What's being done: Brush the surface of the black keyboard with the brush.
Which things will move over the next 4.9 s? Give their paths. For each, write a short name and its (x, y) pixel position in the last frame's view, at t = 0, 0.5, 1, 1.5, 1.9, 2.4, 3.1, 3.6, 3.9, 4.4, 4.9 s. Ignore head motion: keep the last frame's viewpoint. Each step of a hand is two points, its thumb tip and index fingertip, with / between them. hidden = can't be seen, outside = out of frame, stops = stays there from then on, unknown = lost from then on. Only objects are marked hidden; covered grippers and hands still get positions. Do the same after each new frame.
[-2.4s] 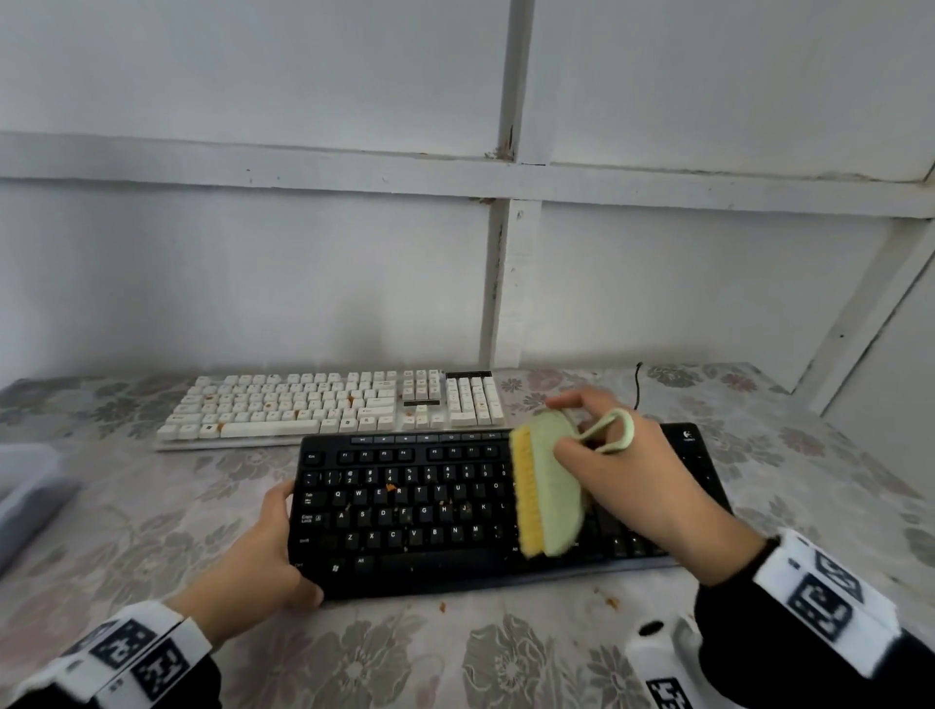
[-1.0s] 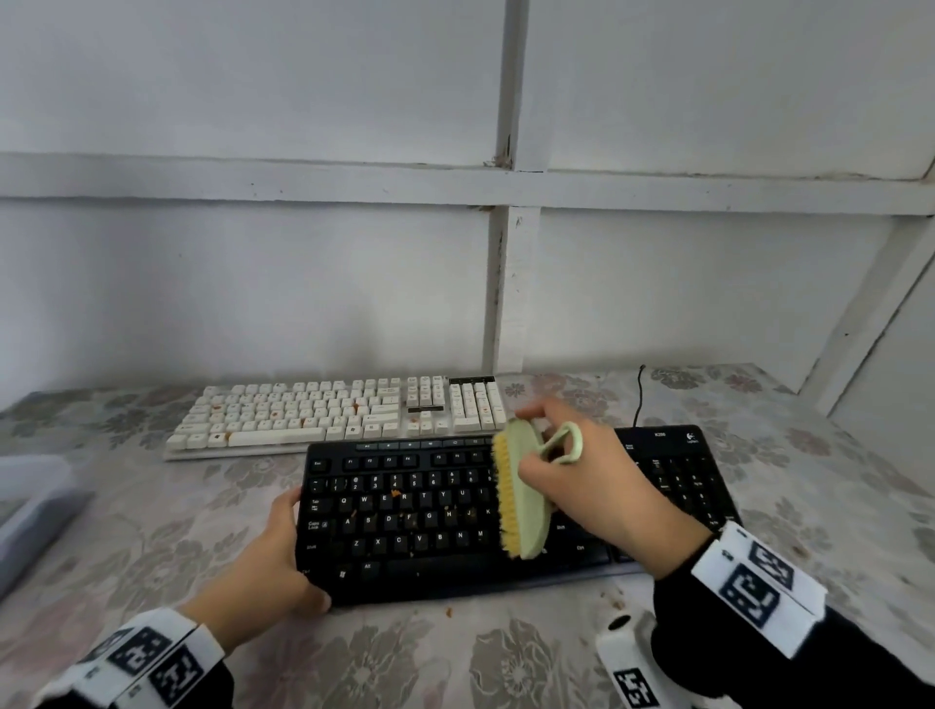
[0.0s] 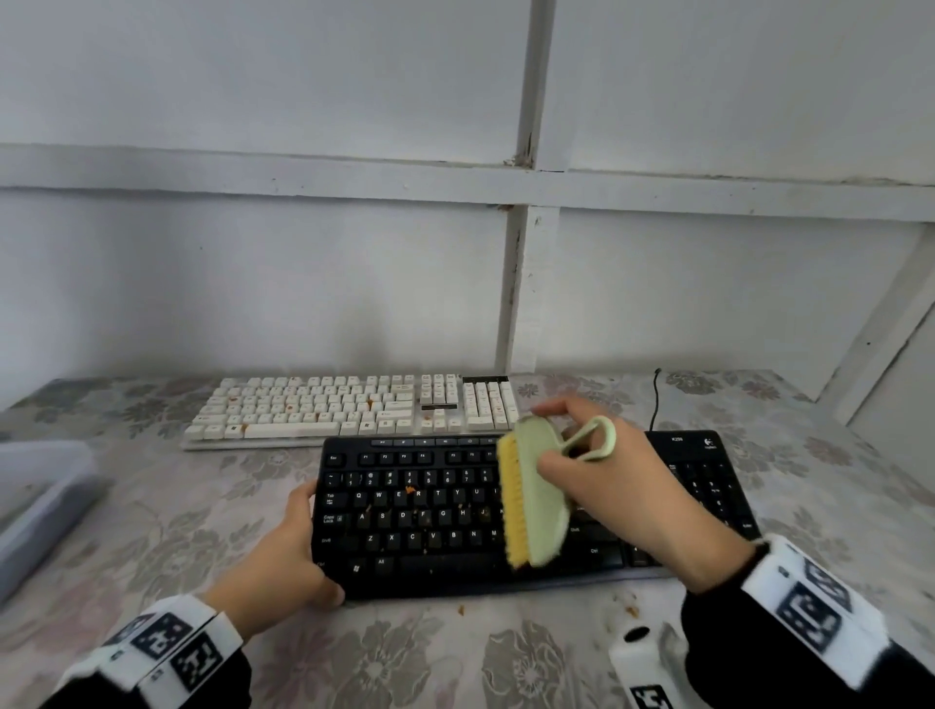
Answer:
light green brush with yellow bristles: (535, 491) (531, 570) (520, 545) (521, 494) (515, 485) (503, 580) (501, 568) (490, 572) (485, 471) (470, 570) (469, 543)
right hand: (541, 456)/(518, 416) (532, 530)/(503, 497) (527, 529)/(504, 484) (528, 469)/(509, 424) (529, 460)/(507, 415) (504, 545)/(474, 504) (507, 534)/(478, 491) (489, 545)/(465, 504) (497, 452)/(479, 405) (468, 528)/(443, 488) (471, 520)/(454, 478)

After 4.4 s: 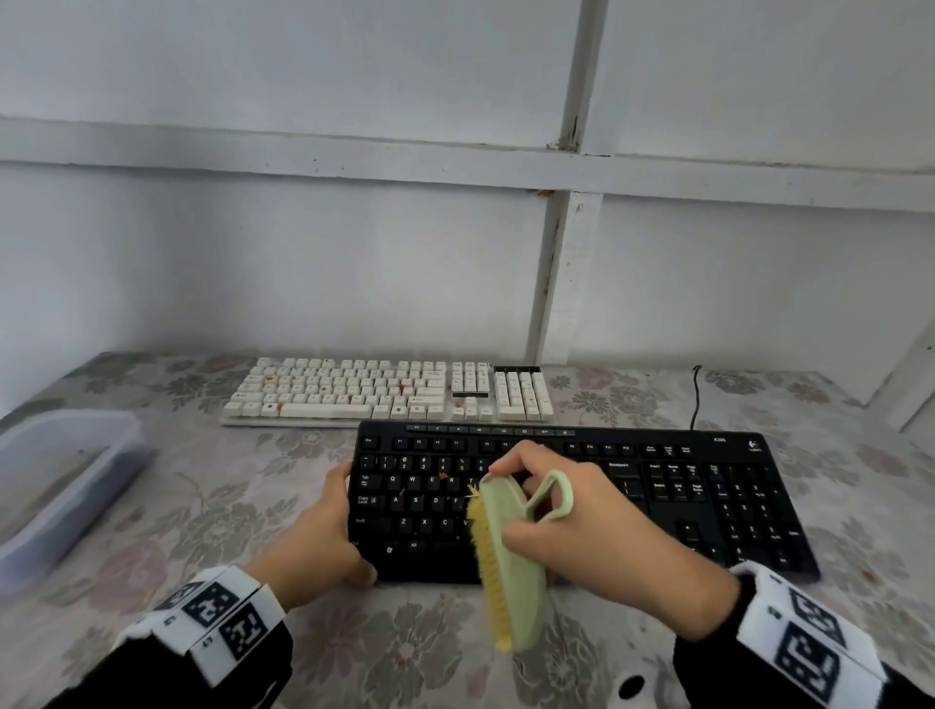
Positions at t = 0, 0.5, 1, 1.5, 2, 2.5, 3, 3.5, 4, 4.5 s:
light green brush with yellow bristles: (508, 560) (507, 532) (510, 477) (504, 448) (500, 506) (497, 524) (497, 554) (471, 512) (469, 481) (481, 453)
right hand: (507, 517)/(483, 476) (510, 510)/(494, 467) (518, 454)/(502, 412) (516, 433)/(502, 387) (512, 476)/(488, 433) (503, 489)/(480, 446) (501, 519)/(476, 478) (476, 490)/(458, 444) (472, 460)/(461, 414) (487, 433)/(479, 386)

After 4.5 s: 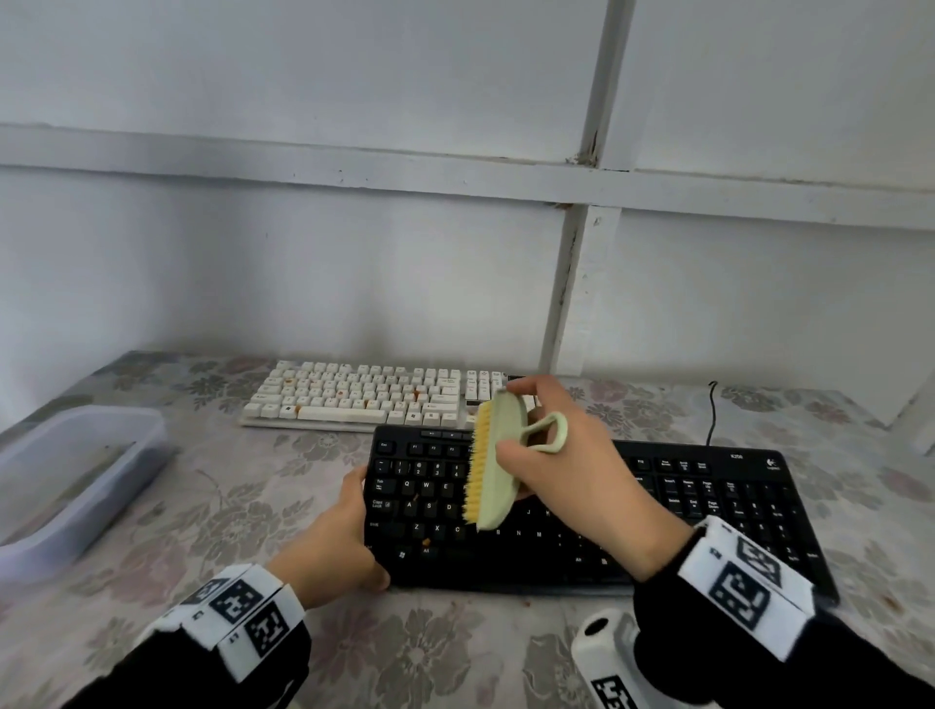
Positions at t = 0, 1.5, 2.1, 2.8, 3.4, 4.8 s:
light green brush with yellow bristles: (497, 460) (457, 536) (458, 519) (439, 503) (439, 498) (413, 500)
right hand: (503, 441)/(497, 394) (458, 513)/(446, 464) (459, 504)/(452, 457) (440, 486)/(432, 439) (438, 476)/(434, 430) (411, 476)/(404, 431)

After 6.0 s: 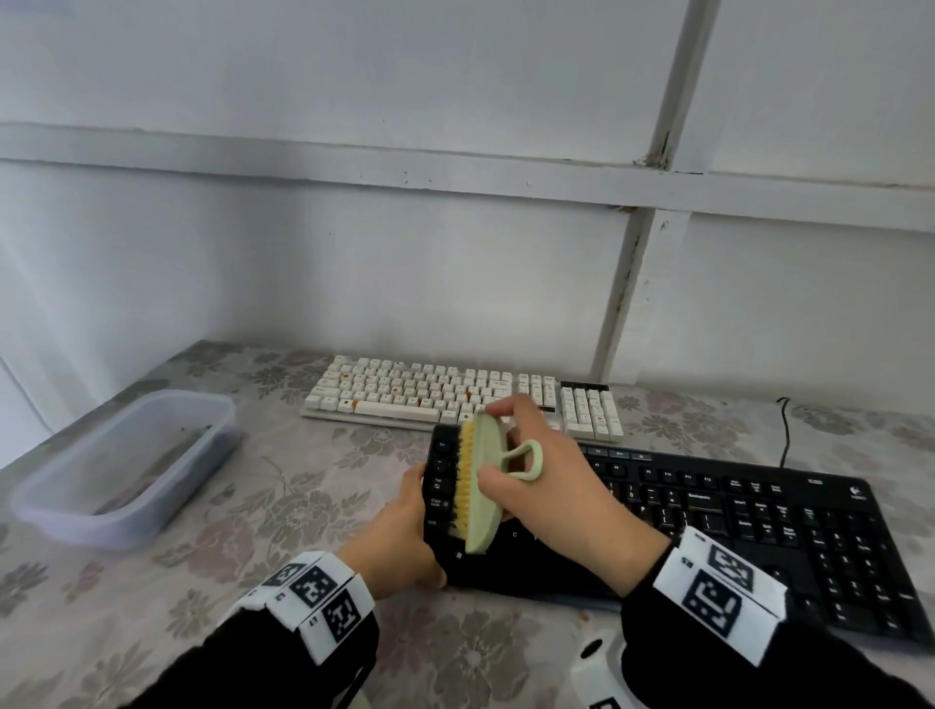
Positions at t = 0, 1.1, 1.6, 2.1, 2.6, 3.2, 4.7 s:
light green brush with yellow bristles: (481, 481) (521, 406) (484, 421) (535, 417) (558, 422) (661, 433) (515, 443)
right hand: (481, 467)/(476, 416) (521, 380)/(521, 393) (489, 396)/(488, 409) (540, 401)/(537, 418) (566, 408)/(563, 420) (675, 419)/(668, 425) (515, 432)/(510, 439)

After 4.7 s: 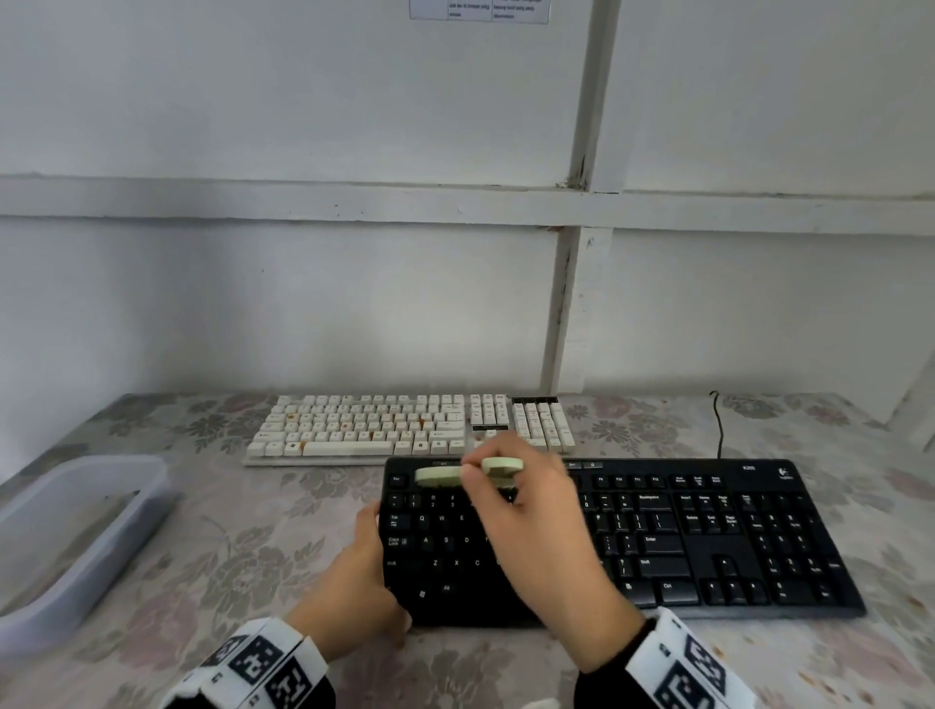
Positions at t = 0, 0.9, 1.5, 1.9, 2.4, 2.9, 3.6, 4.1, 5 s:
light green brush with yellow bristles: (465, 474) (603, 481) (718, 480) (565, 468) (473, 493) (470, 490) (596, 498) (582, 506) hidden
right hand: (464, 461)/(458, 470) (607, 470)/(610, 469) (730, 465)/(735, 476) (557, 459)/(558, 459) (476, 469)/(471, 462) (467, 472)/(463, 471) (588, 491)/(592, 503) (581, 499)/(585, 511) unknown

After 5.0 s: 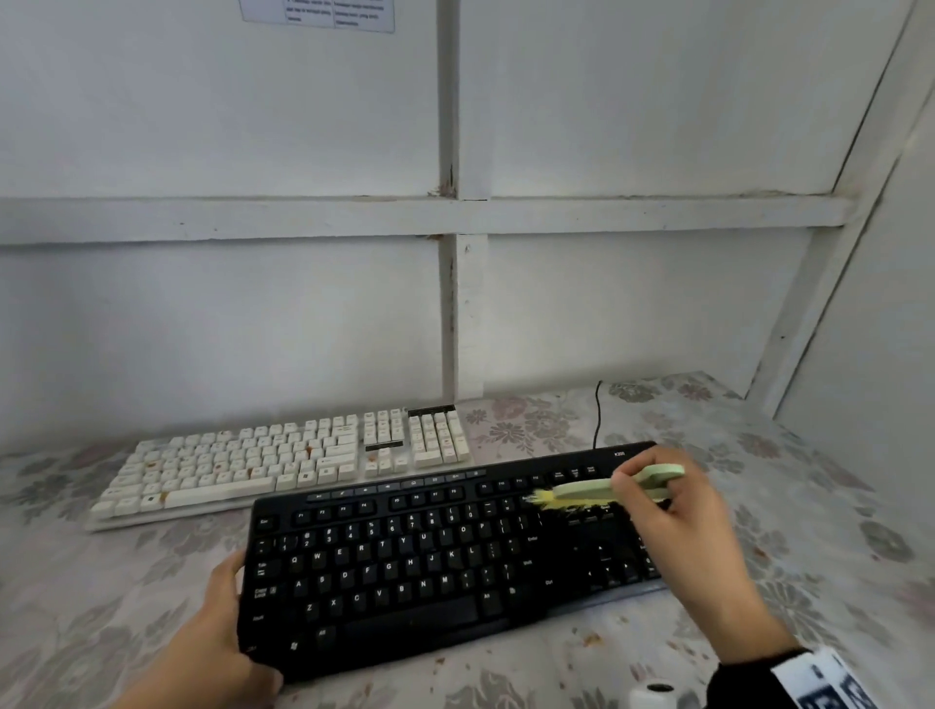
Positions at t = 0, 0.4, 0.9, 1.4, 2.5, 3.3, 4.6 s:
light green brush with yellow bristles: hidden hidden hidden hidden (301, 565) (402, 563) hidden

